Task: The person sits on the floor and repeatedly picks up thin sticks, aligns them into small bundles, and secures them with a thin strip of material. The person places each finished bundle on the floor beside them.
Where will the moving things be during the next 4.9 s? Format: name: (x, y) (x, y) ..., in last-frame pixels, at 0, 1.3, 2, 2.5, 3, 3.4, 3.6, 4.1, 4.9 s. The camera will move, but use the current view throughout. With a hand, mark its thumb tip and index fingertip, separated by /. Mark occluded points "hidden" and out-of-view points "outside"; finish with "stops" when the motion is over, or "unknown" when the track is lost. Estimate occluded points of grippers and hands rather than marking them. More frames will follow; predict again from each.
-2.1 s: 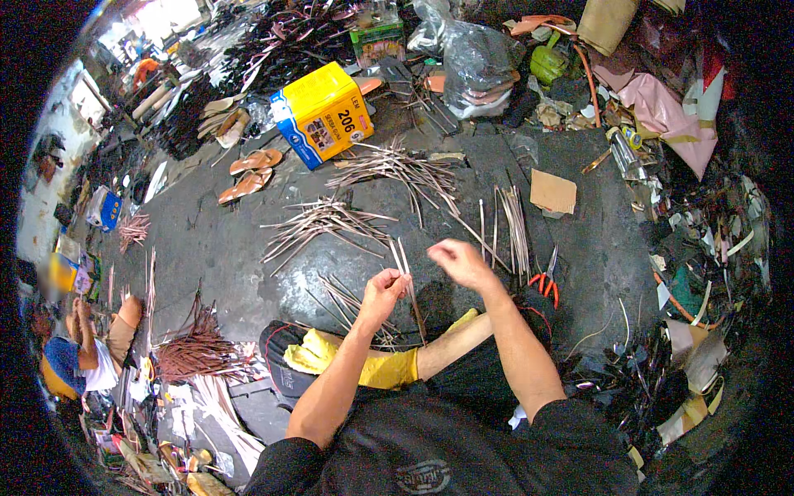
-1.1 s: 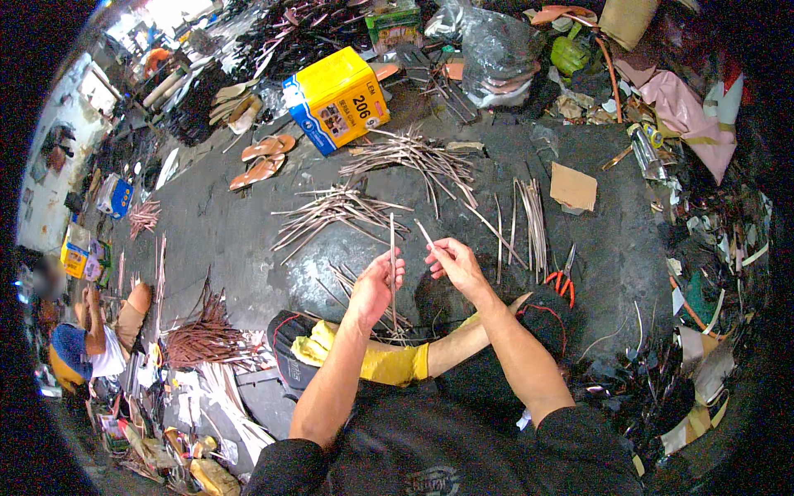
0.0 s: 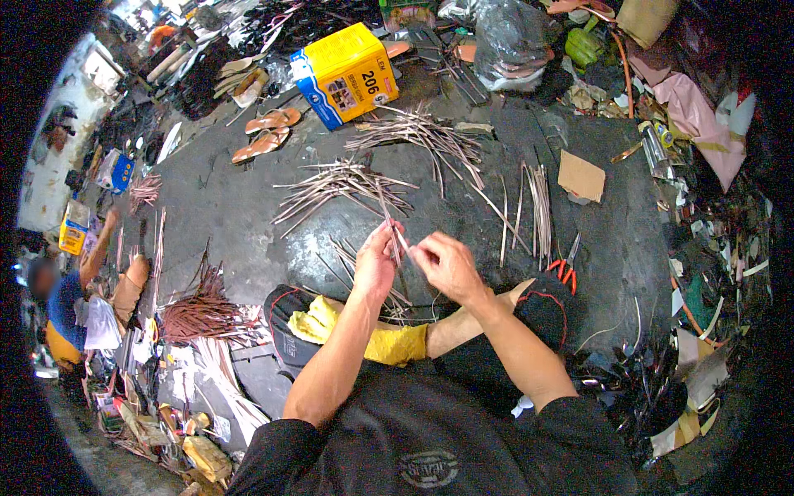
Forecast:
thin pinkish-brown strip: (390, 227) (370, 244) (381, 249) (398, 279) (392, 275) (375, 277) (376, 278) (386, 267) (395, 286)
thin pinkish-brown strip: (407, 248) (393, 256) (387, 259) (398, 249) (393, 258) (410, 233) (432, 230) (452, 248) (452, 248)
left hand: (388, 229)/(394, 221) (389, 266)/(393, 260) (396, 286)/(399, 278) (400, 287)/(404, 276) (402, 291)/(407, 282) (385, 285)/(388, 271) (382, 284)/(382, 270) (389, 293)/(387, 275) (388, 286)/(385, 274)
right hand: (416, 252)/(422, 251) (412, 274)/(417, 267) (410, 283)/(416, 277) (409, 288)/(414, 284) (412, 286)/(419, 286) (429, 251)/(435, 252) (441, 239)/(446, 236) (395, 282)/(400, 280) (397, 282)/(399, 285)

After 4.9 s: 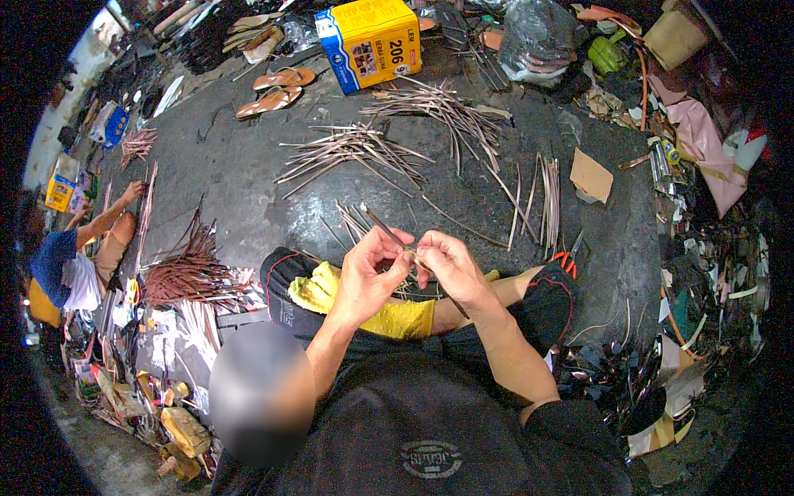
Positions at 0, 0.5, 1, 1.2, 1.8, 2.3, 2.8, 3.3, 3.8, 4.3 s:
thin pinkish-brown strip: (413, 257) (408, 256) (420, 263) (416, 260) (414, 279) (434, 220) (427, 226) (415, 219) (409, 220) (421, 222)
tan cardboard square: (592, 175) (592, 175) (592, 175) (592, 175) (592, 175) (589, 177) (597, 169) (613, 179) stops
small white plastic tub: (586, 197) (586, 197) (586, 197) (586, 197) (586, 197) (586, 197) (586, 197) (586, 197) (586, 197) (589, 174)
left hand: (407, 256)/(405, 243) (400, 262)/(396, 257) (401, 268)/(399, 261) (410, 266)/(410, 260) (404, 284)/(408, 277) (415, 243)/(419, 242) (413, 245)/(415, 243) (402, 238)/(402, 236) (397, 239)/(398, 236) (404, 236)/(402, 236)
right hand: (416, 254)/(416, 257) (417, 260)/(425, 256) (435, 270)/(440, 261) (425, 269)/(432, 262) (431, 280)/(427, 276) (594, 191)/(596, 201) (615, 184)/(609, 186) (575, 188)/(588, 183) (572, 183)/(583, 184) (575, 175)/(582, 184)

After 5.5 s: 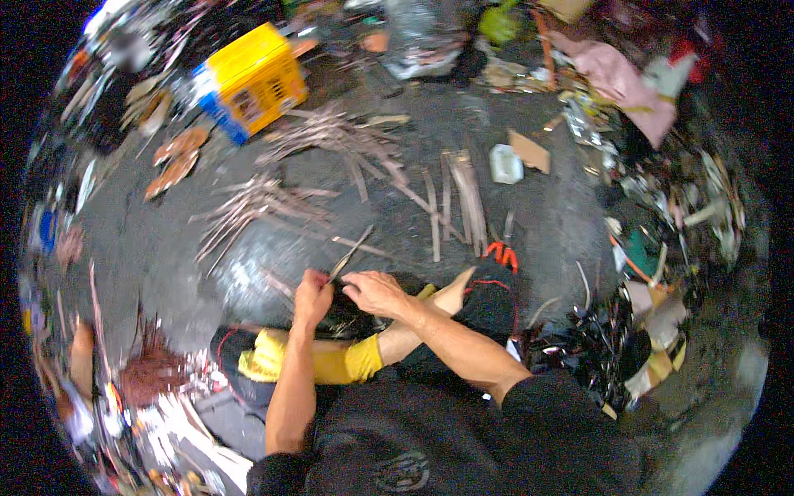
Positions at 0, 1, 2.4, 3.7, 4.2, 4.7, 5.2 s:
thin pinkish-brown strip: (344, 260) (333, 264) (360, 272) (385, 234) stops
thin pinkish-brown strip: (432, 211) (432, 211) (432, 211) (412, 193) (325, 271) (319, 304) (313, 331)
thin pinkish-brown strip: (433, 217) (433, 217) (433, 217) (419, 197) (336, 273) (336, 283) (318, 298)
tan cardboard square: (530, 150) (522, 140) (503, 156) stops
left hand: (327, 283)/(321, 278) (311, 291)/(307, 284) (342, 281)/(346, 274) (339, 282)/(343, 270) (333, 279)/(341, 267) (311, 288)/(321, 279) (339, 298)/(346, 299)
right hand: (349, 286)/(346, 274) (531, 157)/(534, 158) (407, 274)/(409, 241) (427, 219)/(436, 209) (365, 299)/(369, 288) (366, 299)/(369, 292) (360, 308)/(363, 301)

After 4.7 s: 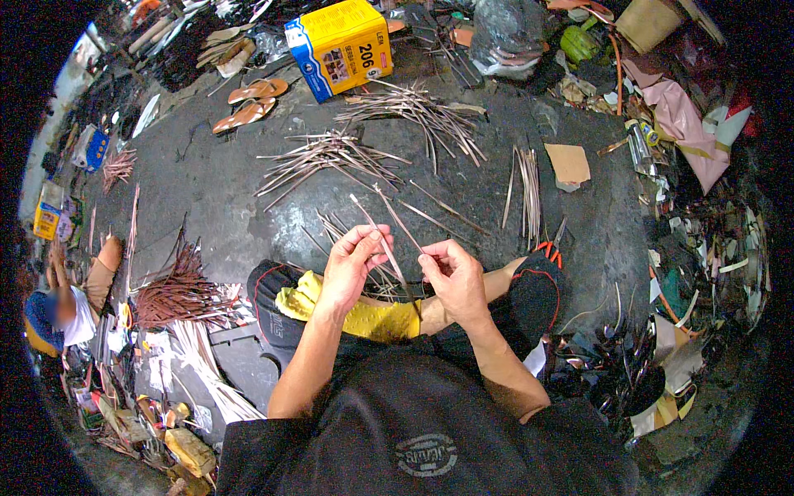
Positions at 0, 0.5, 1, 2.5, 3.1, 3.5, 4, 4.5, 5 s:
thin pinkish-brown strip: (383, 244) (375, 265) (373, 255) (331, 222) stops
thin pinkish-brown strip: (404, 229) (388, 235) (402, 256) (387, 226) (388, 225) (381, 228) stops
narrow flexible tying strip: hidden hidden hidden hidden hidden (346, 258) (319, 265) (376, 255) (383, 253)
left hand: (374, 234)/(384, 229) (399, 249)/(404, 253) (373, 236)/(386, 239) (376, 218)/(373, 219) (378, 214)/(368, 209) (326, 212)/(324, 215) (292, 251)/(296, 251) (335, 224)/(349, 217) (348, 212)/(353, 205)
right hand: (423, 258)/(427, 252) (416, 264)/(421, 257) (423, 271)/(419, 266) (412, 240)/(412, 233) (387, 259)/(386, 254) (348, 273)/(349, 268) (348, 275)/(345, 265) (396, 274)/(388, 269) (406, 271)/(398, 265)

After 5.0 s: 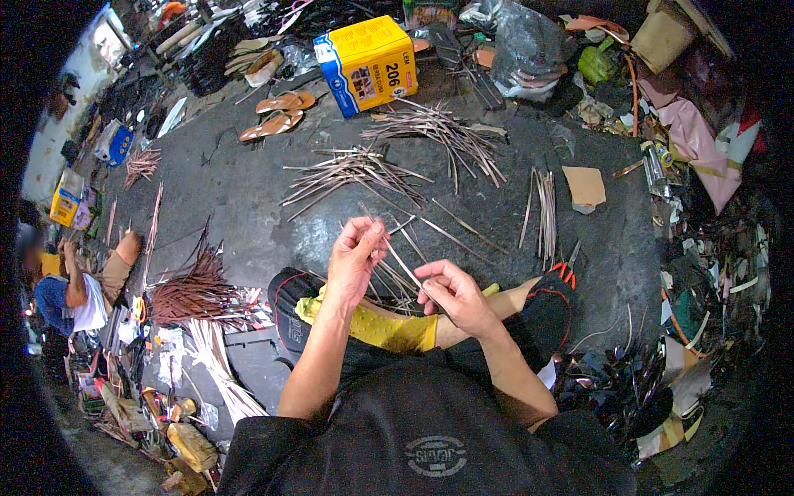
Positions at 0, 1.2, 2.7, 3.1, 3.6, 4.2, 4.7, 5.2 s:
narrow flexible tying strip: (404, 267) (420, 282) (406, 280) (408, 279) (421, 261) (418, 262) (394, 283) (407, 292)
left hand: (373, 226)/(378, 220) (416, 280)/(425, 288) (398, 257)/(405, 255) (401, 265)/(409, 265) (396, 272)/(383, 252) (396, 283)/(395, 271) (387, 282)/(389, 273) (400, 285)/(402, 266)
right hand: (425, 285)/(418, 279) (424, 280)/(419, 276) (406, 276)/(399, 279) (408, 276)/(402, 277) (447, 243)/(442, 245) (457, 242)/(450, 242) (401, 285)/(404, 281) (411, 287)/(404, 293)

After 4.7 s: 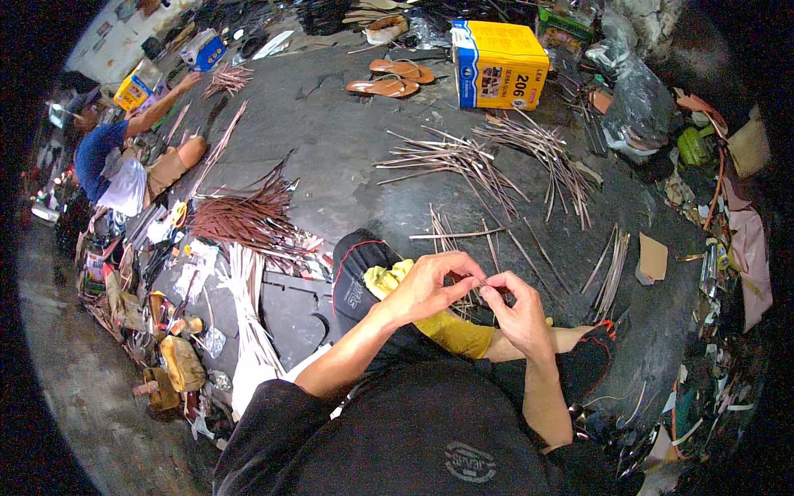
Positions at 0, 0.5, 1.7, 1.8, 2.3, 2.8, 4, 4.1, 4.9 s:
thin pinkish-brown strip: (457, 234) (457, 234) (493, 232) (500, 230) (516, 258) (507, 268) (503, 256) (497, 246) (495, 268)
narrow flexible tying strip: (479, 285) (484, 297) (495, 250) (499, 254) (512, 274) (505, 287) (510, 275) (494, 277) (502, 270)
left hand: (476, 282)/(479, 274) (481, 289)/(489, 271) (491, 240)/(495, 232) (498, 236)/(501, 228) (505, 261)/(501, 256) (501, 273)/(499, 269) (500, 260)/(502, 252) (494, 252)/(496, 243) (492, 272)/(507, 252)
right hand: (484, 289)/(486, 286) (489, 294)/(479, 297) (504, 259)/(506, 258) (509, 267)/(511, 266) (520, 290)/(523, 287) (515, 298)/(516, 293) (494, 287)/(490, 274) (489, 301)/(496, 283) (499, 277)/(501, 286)

